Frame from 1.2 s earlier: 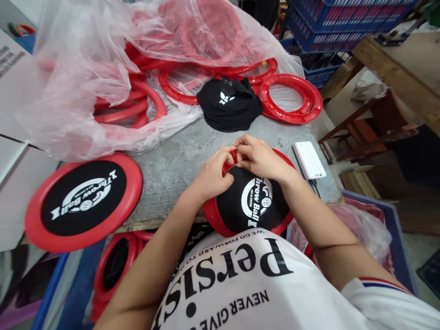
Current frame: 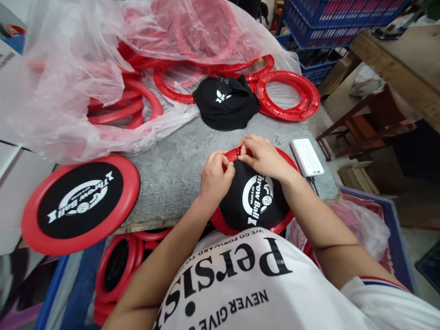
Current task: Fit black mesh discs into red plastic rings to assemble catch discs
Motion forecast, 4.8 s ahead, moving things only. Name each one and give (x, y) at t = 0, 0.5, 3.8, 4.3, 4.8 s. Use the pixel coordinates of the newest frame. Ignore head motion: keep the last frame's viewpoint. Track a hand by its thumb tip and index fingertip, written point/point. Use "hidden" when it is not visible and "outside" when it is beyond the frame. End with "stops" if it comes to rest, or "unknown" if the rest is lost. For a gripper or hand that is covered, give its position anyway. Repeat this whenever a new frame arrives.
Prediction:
right hand: (240, 156)/(243, 158) (238, 155)/(241, 158) (233, 157)/(233, 157) (234, 157)/(234, 157) (235, 157)/(238, 156)

